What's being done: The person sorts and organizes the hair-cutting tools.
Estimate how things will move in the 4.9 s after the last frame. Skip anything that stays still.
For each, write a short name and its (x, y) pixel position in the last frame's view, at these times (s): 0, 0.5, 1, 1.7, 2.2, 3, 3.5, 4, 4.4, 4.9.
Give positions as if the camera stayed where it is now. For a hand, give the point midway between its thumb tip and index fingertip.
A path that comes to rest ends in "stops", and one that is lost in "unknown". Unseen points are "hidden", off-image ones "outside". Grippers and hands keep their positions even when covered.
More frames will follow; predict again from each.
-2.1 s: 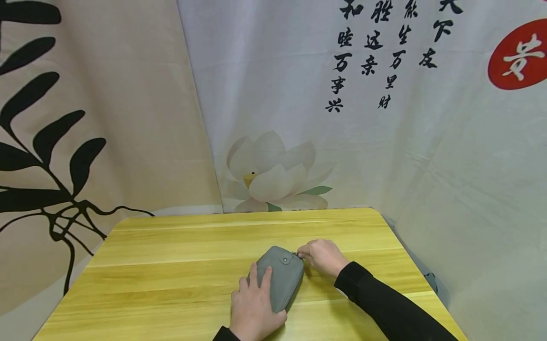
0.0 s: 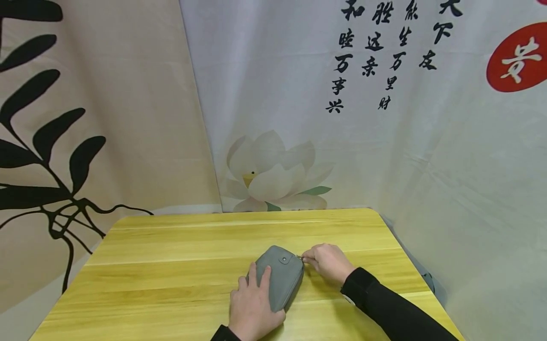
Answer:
left hand: (274, 288) (275, 288) (274, 287) (274, 288) (274, 287) (274, 287) (275, 300) stops
right hand: (299, 260) (301, 262) (303, 264) (304, 270) (304, 273) (302, 280) (304, 277) (302, 265) (303, 268) (303, 270)

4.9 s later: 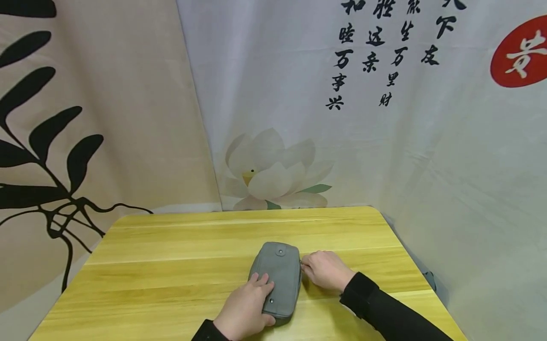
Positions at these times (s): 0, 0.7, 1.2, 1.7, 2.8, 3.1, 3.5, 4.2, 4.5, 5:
right hand: (302, 269) (302, 277) (302, 279) (301, 281) (303, 286) (303, 289) (303, 295) (302, 304) (301, 305) (300, 310)

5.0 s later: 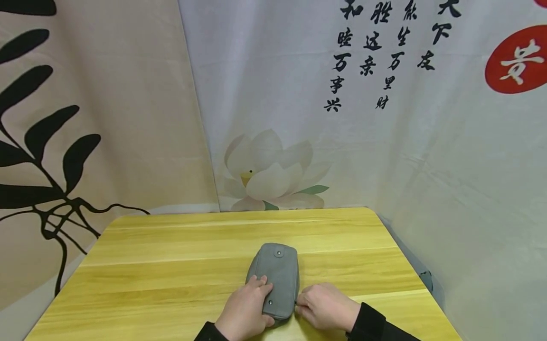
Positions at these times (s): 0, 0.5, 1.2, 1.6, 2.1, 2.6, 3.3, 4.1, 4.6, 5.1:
gray zippered pouch: (273, 281) (274, 281) (273, 281) (273, 281) (273, 282) (268, 280) (265, 279) (265, 276) stops
left hand: (271, 303) (271, 303) (270, 304) (270, 304) (265, 311) (260, 290) (258, 288) (262, 290) (269, 289) (254, 275)
right hand: (298, 311) (297, 316) (291, 322) (293, 322) (290, 320) (293, 303) (293, 313) (292, 301) (295, 259) (294, 260)

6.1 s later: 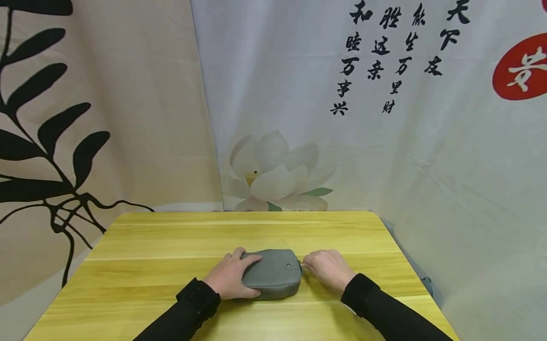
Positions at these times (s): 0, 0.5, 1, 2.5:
right hand: (302, 267) (306, 279) (305, 284) (283, 308)

